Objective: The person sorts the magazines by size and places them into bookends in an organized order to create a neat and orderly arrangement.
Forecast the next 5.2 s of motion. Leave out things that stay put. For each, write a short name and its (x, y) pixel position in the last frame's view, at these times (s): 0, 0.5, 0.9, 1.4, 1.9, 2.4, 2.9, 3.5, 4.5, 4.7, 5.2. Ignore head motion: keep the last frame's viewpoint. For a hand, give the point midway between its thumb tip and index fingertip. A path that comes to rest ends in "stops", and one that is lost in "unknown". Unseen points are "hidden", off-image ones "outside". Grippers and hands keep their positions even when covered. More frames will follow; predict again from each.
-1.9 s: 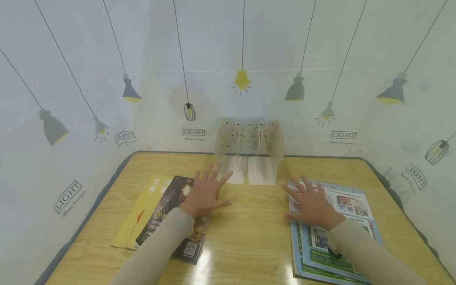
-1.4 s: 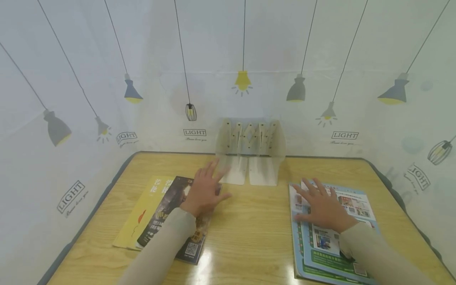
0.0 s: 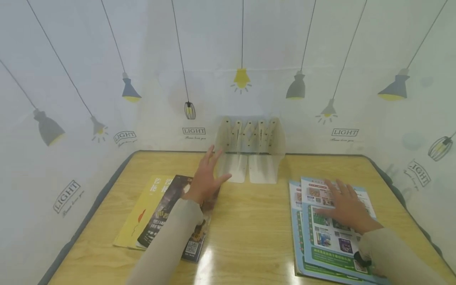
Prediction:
light blue magazine with product pictures: (338, 226) (338, 226) (338, 226) (338, 226) (339, 226) (340, 227) (340, 227) (341, 221) (334, 213) (331, 211) (323, 205)
left hand: (228, 160) (228, 157) (225, 152) (223, 148) (222, 145) stops
right hand: (316, 191) (323, 193) (332, 195) (343, 199) (349, 202) (354, 202) (358, 197) (359, 187) (355, 182) (353, 181) (345, 178)

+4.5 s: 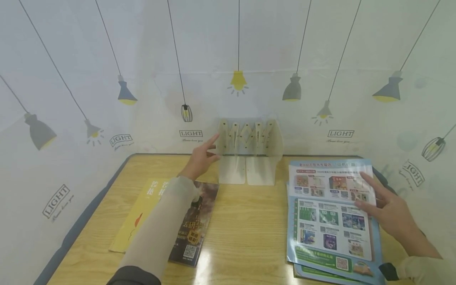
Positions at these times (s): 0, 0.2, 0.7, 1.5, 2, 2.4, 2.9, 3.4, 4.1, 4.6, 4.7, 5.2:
light blue magazine with product pictures: (331, 214) (328, 211) (320, 207) (299, 189) (292, 177) (291, 172) (291, 166) (293, 162) (285, 157) (280, 154) (280, 154) (277, 152)
right hand: (351, 183) (350, 182) (341, 179) (321, 168) (313, 162) (311, 159) (311, 154) (310, 152) (298, 153) (292, 152) (291, 152) (286, 150)

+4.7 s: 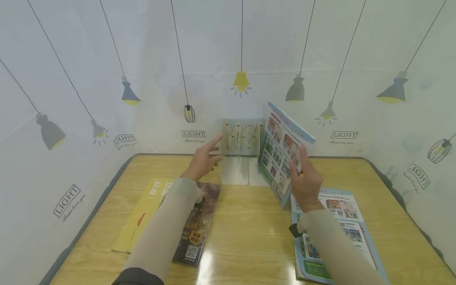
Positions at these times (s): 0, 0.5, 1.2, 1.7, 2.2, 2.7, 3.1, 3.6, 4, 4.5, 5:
light blue magazine with product pictures: (282, 155) (279, 153) (271, 150) (267, 148) stops
right hand: (293, 153) (289, 151) (278, 150) (271, 155) (263, 156) (263, 159) (264, 161) (272, 167) (276, 172) (280, 179) (285, 183)

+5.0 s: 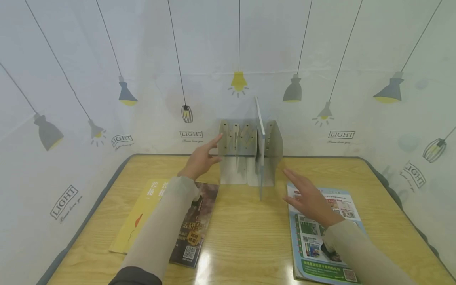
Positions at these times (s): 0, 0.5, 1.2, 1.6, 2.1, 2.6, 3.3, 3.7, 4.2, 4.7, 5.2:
right hand: (282, 183) (286, 187) (292, 195) (297, 197) (305, 196) (316, 197) (327, 200) (334, 202) (341, 204) (339, 204) (340, 200)

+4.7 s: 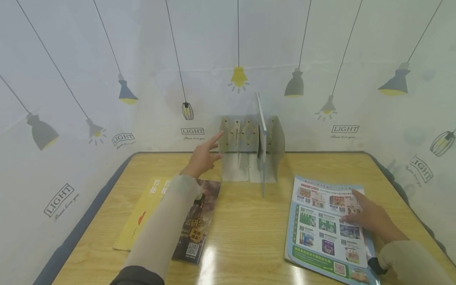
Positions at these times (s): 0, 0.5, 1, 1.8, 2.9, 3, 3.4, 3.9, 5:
light blue magazine with product pictures: (327, 225) (327, 226) (327, 225) (324, 219) (317, 210) (315, 208) (310, 201) (309, 191) (304, 171)
right hand: (343, 200) (344, 196) (343, 192) (339, 187) (331, 179) (330, 177) (329, 173) (330, 167) (324, 156)

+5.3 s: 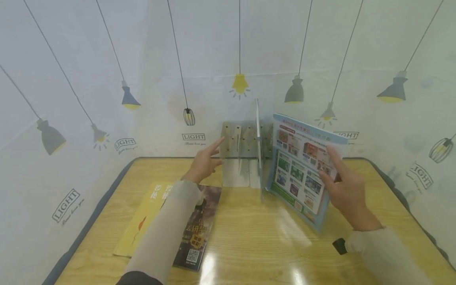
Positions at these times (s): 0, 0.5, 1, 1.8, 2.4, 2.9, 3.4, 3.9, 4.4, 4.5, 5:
light blue magazine with product pictures: (304, 171) (303, 169) (299, 166) (290, 160) (283, 157) (281, 155) (276, 154) (274, 151) (269, 152) stops
right hand: (321, 160) (319, 159) (313, 159) (303, 159) (294, 155) (288, 152) (279, 151) (277, 150) (276, 152) (276, 151) (272, 154)

